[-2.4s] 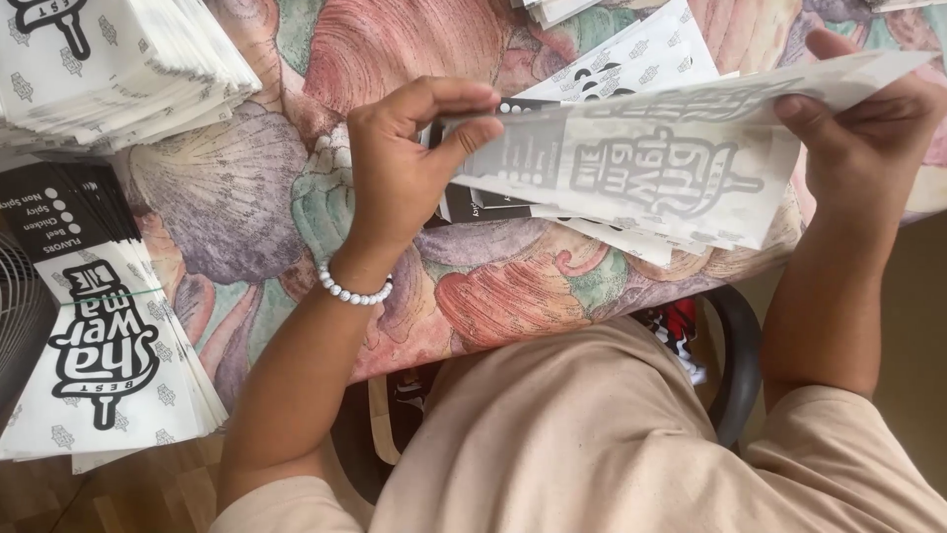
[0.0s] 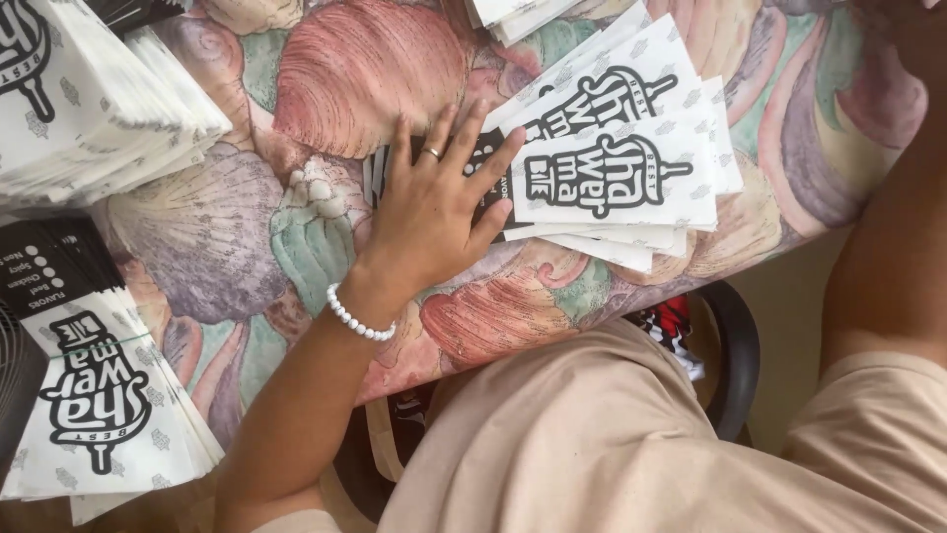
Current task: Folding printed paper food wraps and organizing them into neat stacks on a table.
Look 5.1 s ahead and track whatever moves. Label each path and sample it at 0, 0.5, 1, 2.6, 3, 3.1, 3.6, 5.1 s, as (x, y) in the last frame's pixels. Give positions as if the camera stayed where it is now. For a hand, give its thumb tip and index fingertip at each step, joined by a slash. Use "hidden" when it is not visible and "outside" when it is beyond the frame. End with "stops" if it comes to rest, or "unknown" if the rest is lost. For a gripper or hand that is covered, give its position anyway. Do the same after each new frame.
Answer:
printed shawarma paper wrap: hidden hidden (681, 152) (673, 149) (702, 79) (632, 117) (569, 122) (586, 186)
left hand: (514, 199)/(524, 127) (495, 172)/(474, 104) (528, 173)/(507, 95) (461, 139)/(469, 140) (488, 229)/(465, 178) (512, 260)/(464, 159) (541, 240)/(508, 125) (573, 248)/(514, 161)

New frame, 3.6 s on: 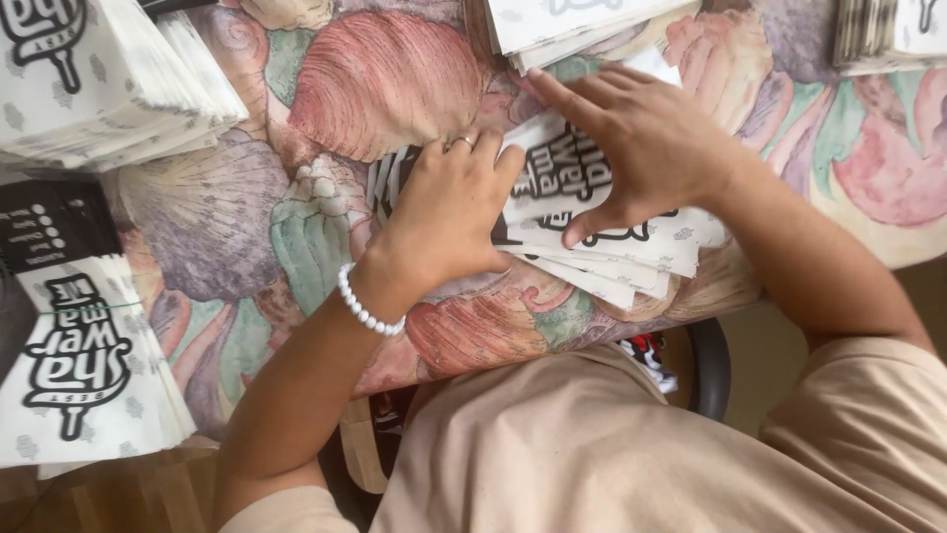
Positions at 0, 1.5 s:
printed shawarma paper wrap: (570, 166) (578, 228)
left hand: (532, 270)/(513, 157) (558, 286)/(512, 194)
right hand: (568, 249)/(531, 74) (591, 22)/outside

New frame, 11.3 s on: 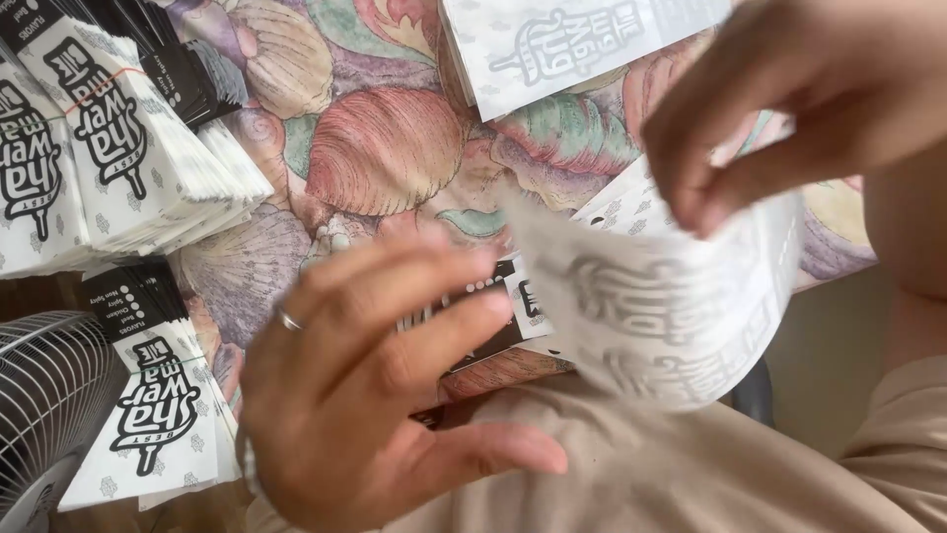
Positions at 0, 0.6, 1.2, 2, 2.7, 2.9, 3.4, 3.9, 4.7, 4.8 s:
printed shawarma paper wrap: hidden (561, 232) (537, 232) (536, 234) (536, 235) (533, 235) (537, 237) (553, 223) (543, 230) (544, 229)
left hand: (566, 439)/(502, 283) (448, 161)/(455, 161) (438, 161)/(435, 156) (446, 170)/(439, 167) (431, 166)/(428, 170) (416, 170)/(410, 178) (443, 183)/(453, 160) (439, 183)/(451, 166) (441, 184)/(483, 152) (446, 185)/(482, 154)

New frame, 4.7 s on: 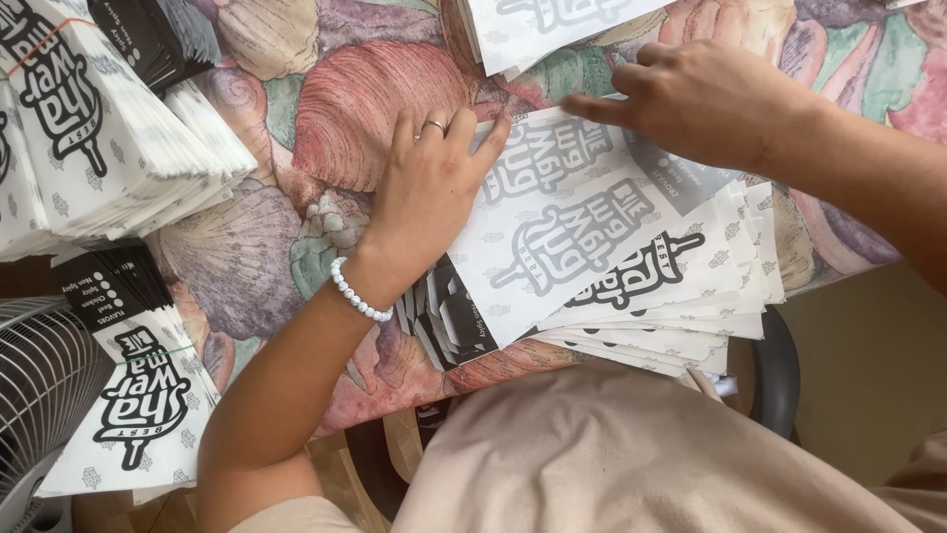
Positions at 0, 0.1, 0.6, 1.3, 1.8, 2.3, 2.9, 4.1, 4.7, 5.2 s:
printed shawarma paper wrap: (570, 207) (570, 206) (570, 203) (561, 200) (571, 195) (556, 199) (558, 195) (592, 173) (590, 58) (645, 75)
left hand: (453, 154)/(502, 116) (459, 156)/(501, 118) (481, 142)/(504, 126) (473, 153)/(501, 117) (477, 169)/(505, 116) (465, 165)/(493, 119) (467, 169)/(491, 119) (586, 117)/(574, 101) (511, 85)/(497, 44) (473, 128)/(448, 38)
right hand: (656, 109)/(566, 98) (655, 109)/(553, 102) (699, 100)/(654, 91) (648, 109)/(657, 117) (546, 128)/(555, 122) (575, 122)/(576, 126) (674, 91)/(675, 106) (839, 47)/outside (679, 2)/outside outside

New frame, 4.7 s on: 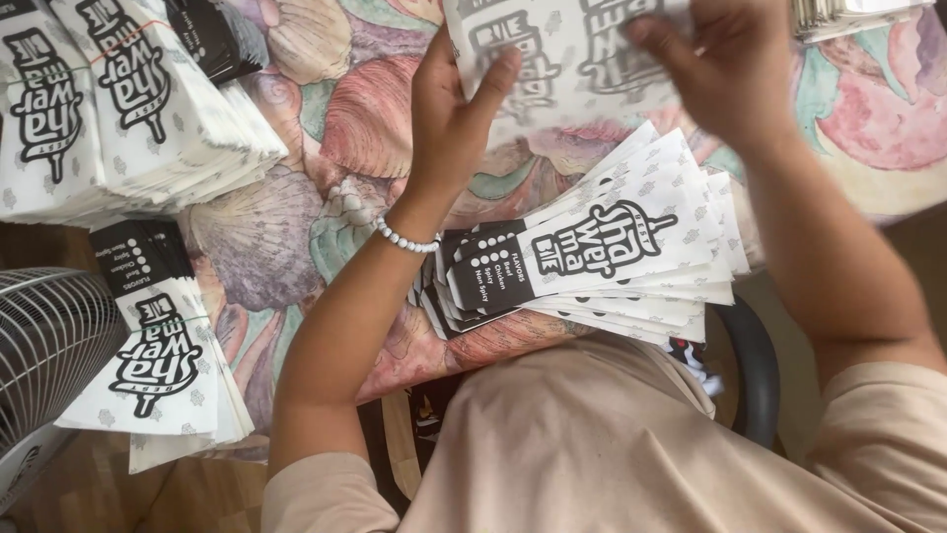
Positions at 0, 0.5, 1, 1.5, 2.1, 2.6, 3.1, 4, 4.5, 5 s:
printed shawarma paper wrap: (570, 52) (617, 96) (552, 105) (588, 108) (572, 113) (571, 114) stops
left hand: (511, 56)/(501, 33) (480, 105)/(460, 45) (455, 109)/(456, 97) (474, 168)/(481, 171) (481, 181)/(479, 189) (479, 183)/(472, 197) (474, 181)/(471, 198) (465, 182)/(479, 177) (467, 189)/(480, 173) (468, 179)/(477, 180)
right hand: (635, 19)/(651, 17) (572, 36)/(584, 30) (541, 105)/(543, 107) (561, 183)/(551, 173) (551, 182)/(549, 179) (533, 179)/(526, 177) (533, 176)/(528, 175) (640, 143)/(631, 140) (657, 131)/(652, 129) (657, 123)/(658, 122)

